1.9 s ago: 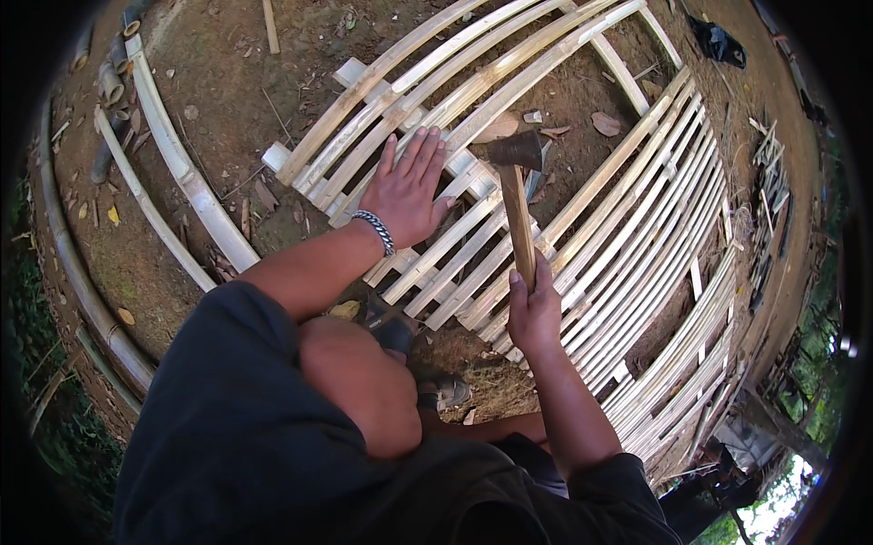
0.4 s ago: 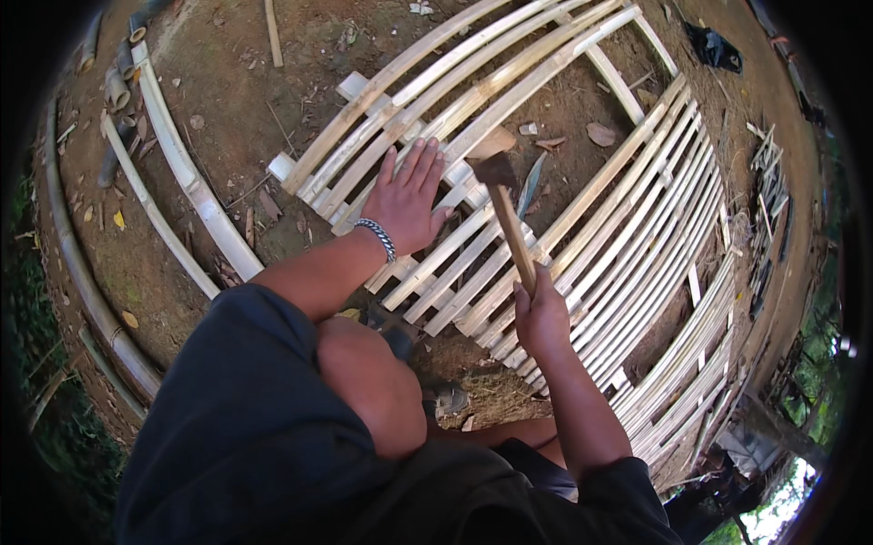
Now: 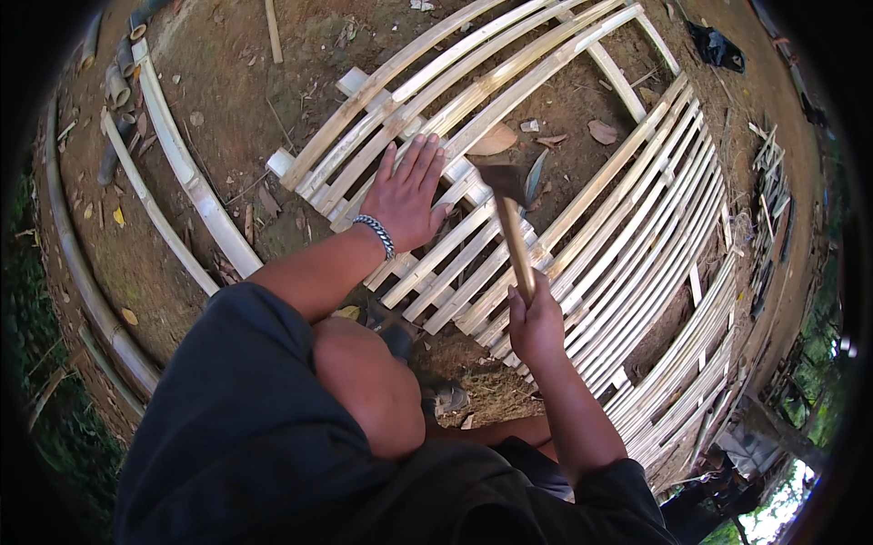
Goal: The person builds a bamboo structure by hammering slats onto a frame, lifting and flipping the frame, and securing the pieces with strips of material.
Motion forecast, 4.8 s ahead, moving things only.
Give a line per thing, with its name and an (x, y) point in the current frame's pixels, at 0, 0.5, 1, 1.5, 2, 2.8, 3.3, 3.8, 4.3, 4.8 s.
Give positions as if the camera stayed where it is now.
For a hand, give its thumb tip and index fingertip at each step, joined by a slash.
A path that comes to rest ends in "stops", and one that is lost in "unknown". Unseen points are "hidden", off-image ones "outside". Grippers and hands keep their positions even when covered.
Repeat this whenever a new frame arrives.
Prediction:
wooden-handled hammer: (511, 229) (503, 234) (661, 381) hidden hidden hidden (547, 452) stops
bamboo slat frame: (621, 256) (621, 256) (621, 256) (621, 256) (621, 256) (627, 283) (606, 272) (639, 296) (648, 294) (634, 322)
right hand: (514, 292)/(526, 274) (517, 294)/(527, 278) (621, 397)/(621, 396) (560, 452)/(555, 449) (559, 431)/(555, 427) (560, 412)/(554, 407) (558, 407)/(555, 407) (546, 412)/(529, 408) (589, 423)/(581, 403) (611, 408)/(611, 395)

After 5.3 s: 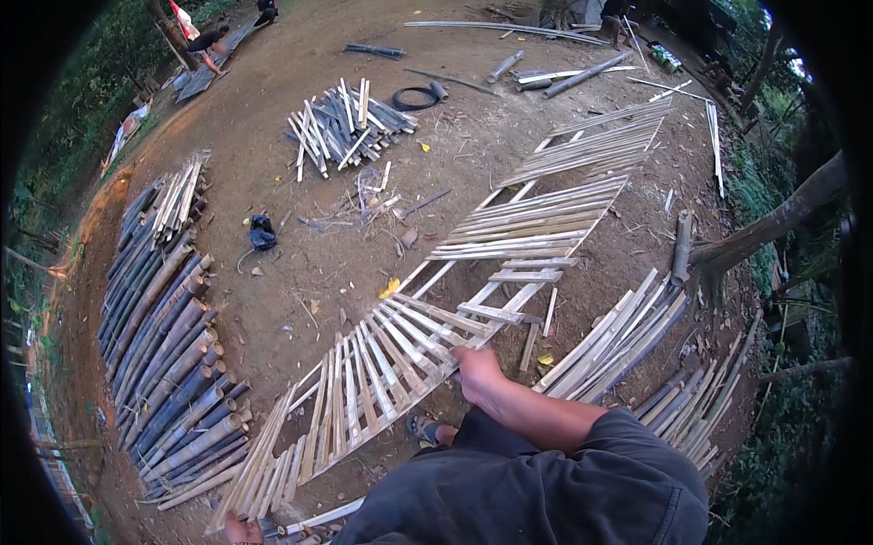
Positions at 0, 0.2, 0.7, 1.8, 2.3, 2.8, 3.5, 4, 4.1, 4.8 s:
bamboo slat frame: (436, 311) (436, 326) (428, 262) (405, 211) (390, 232) (386, 260) (396, 263) (422, 250) (426, 247) (500, 224)
left hand: (223, 502)/(229, 495) (200, 495)/(210, 493) (147, 418)/(155, 438) (278, 262)/(255, 233) (279, 266)/(257, 249) (310, 272)/(281, 285) (311, 282)/(282, 290) (312, 296)/(282, 299) (312, 304)/(282, 306) (319, 360)/(284, 357)
right hand: (451, 348)/(455, 334) (421, 360)/(430, 346) (328, 293)/(348, 293) (586, 424)/(596, 425) (497, 351)/(508, 338) (384, 222)/(395, 220) (385, 227)/(385, 231) (478, 258)/(473, 263) (512, 235)/(505, 242) (598, 162)/(588, 180)

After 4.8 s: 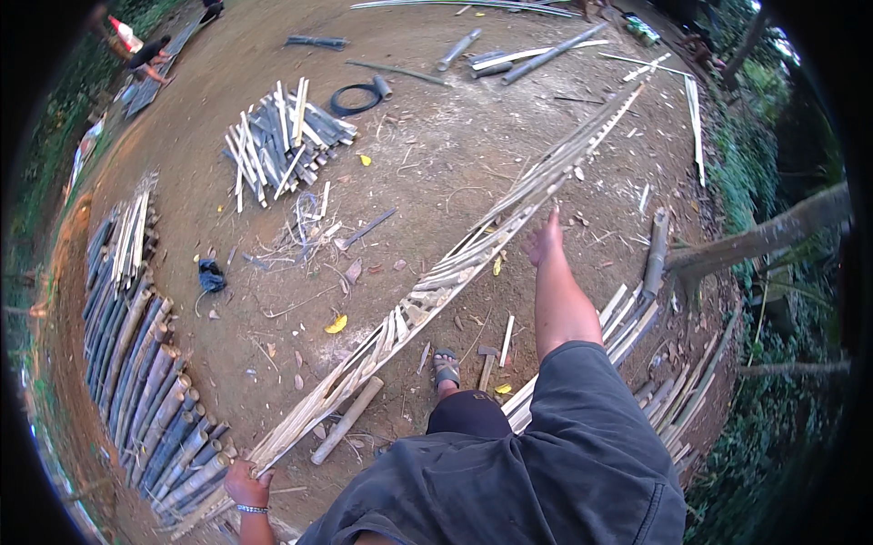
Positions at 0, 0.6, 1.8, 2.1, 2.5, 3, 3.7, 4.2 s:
bamboo slat frame: (436, 290) (417, 295) (470, 323) (426, 318) (371, 329) (359, 345) (333, 262) (337, 231)
left hand: (278, 471)/(250, 466) (268, 481)/(256, 473) (311, 457)/(297, 442) (293, 415)/(274, 410) (292, 364)/(270, 361) (295, 363)/(276, 357) (275, 271)/(254, 266) (287, 243)/(271, 244)
right hand: (555, 207)/(544, 220) (527, 202)/(508, 205) (607, 207)/(592, 212) (603, 196)/(603, 208) (425, 206)/(434, 178) (441, 235)/(462, 209) (380, 177)/(398, 160) (355, 182)/(369, 170)

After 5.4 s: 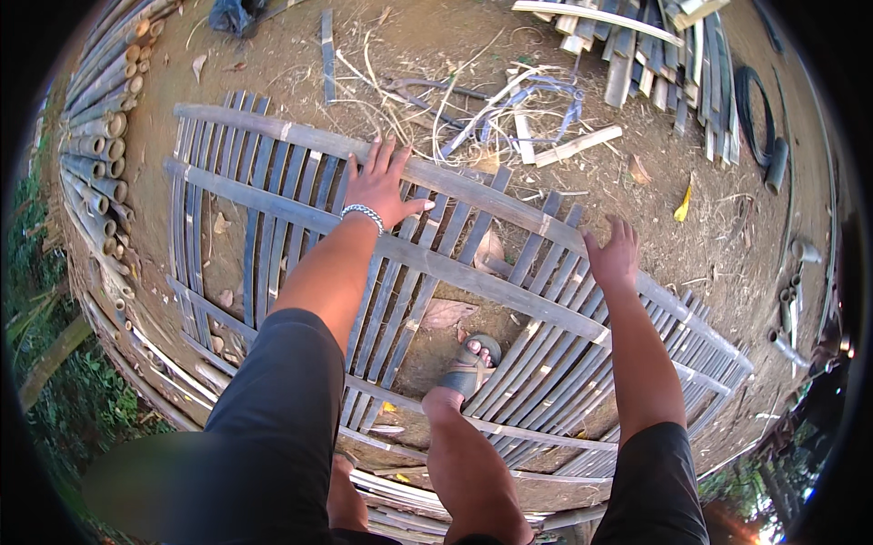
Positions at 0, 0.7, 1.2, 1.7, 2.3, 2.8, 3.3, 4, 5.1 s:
bamboo slat frame: (464, 293) (526, 337) stops
small metal hacksaw: (426, 99) (406, 111) (587, 134) (688, 421) outside outside hidden (410, 321) (470, 311)
left hand: (427, 202)/(398, 146) (421, 222)/(374, 156) (412, 221)/(365, 160) (396, 539)/(390, 490) unknown
right hand: (582, 233)/(606, 217) (452, 121)/(450, 106) (609, 167)/(607, 158) (646, 405)/(648, 399) outside/(621, 540) outside (700, 529)/(629, 532) (360, 347)/(377, 334) (434, 344)/(444, 328)

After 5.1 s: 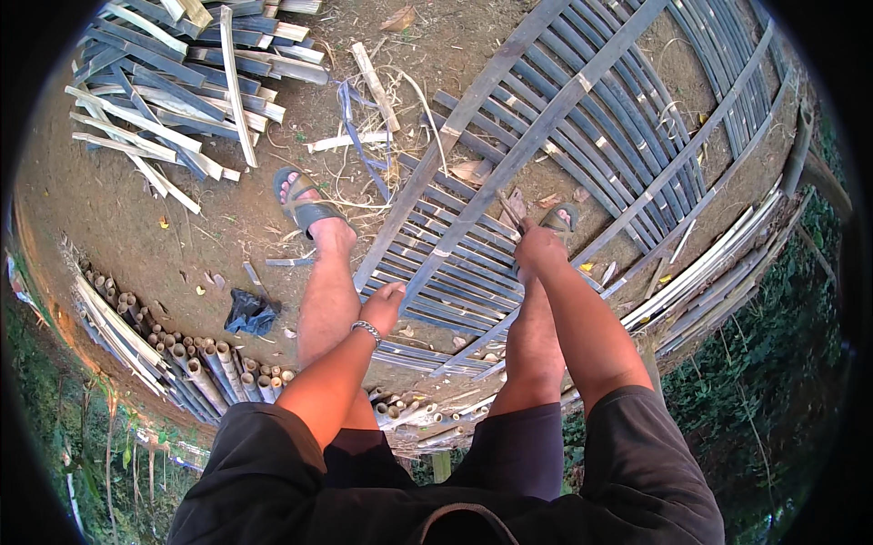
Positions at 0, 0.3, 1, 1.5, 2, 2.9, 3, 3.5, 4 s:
small metal hacksaw: (513, 215) (509, 206) (527, 266) (396, 187) (457, 196) (454, 189) (450, 193) (452, 239) (466, 196)
right hand: (529, 248)/(526, 226) (519, 233)/(519, 218) (538, 295)/(538, 280) (405, 218)/(410, 203) (467, 233)/(473, 215) (456, 197)/(459, 209) (458, 196)/(456, 205) (471, 262)/(474, 270) (473, 226)/(488, 221)

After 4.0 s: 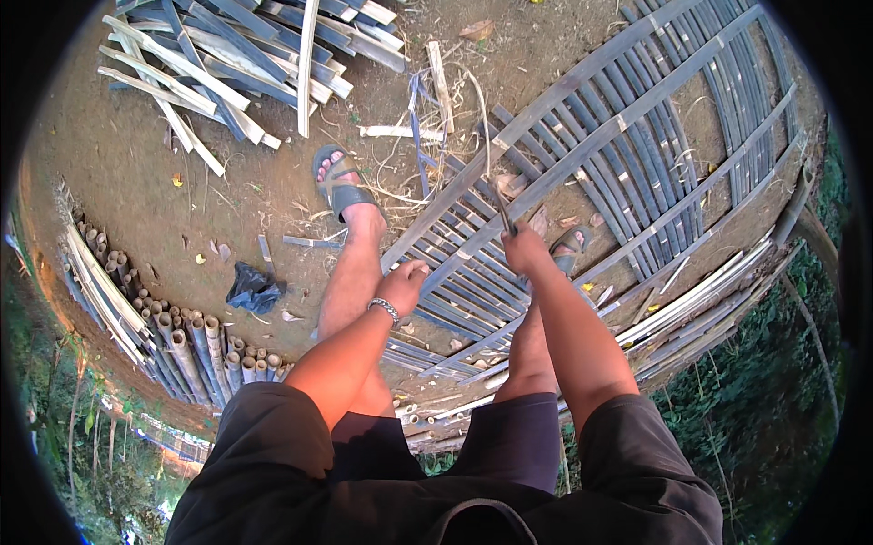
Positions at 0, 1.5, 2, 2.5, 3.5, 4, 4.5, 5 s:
small metal hacksaw: (499, 204) (511, 188) (489, 203) (495, 179) (500, 186) (514, 195) (514, 194) (507, 186)
right hand: (503, 234)/(515, 231) (533, 211)/(532, 203) (481, 224)/(481, 231) (503, 215)/(501, 223) (510, 209)/(509, 202) (532, 219)/(529, 214) stops

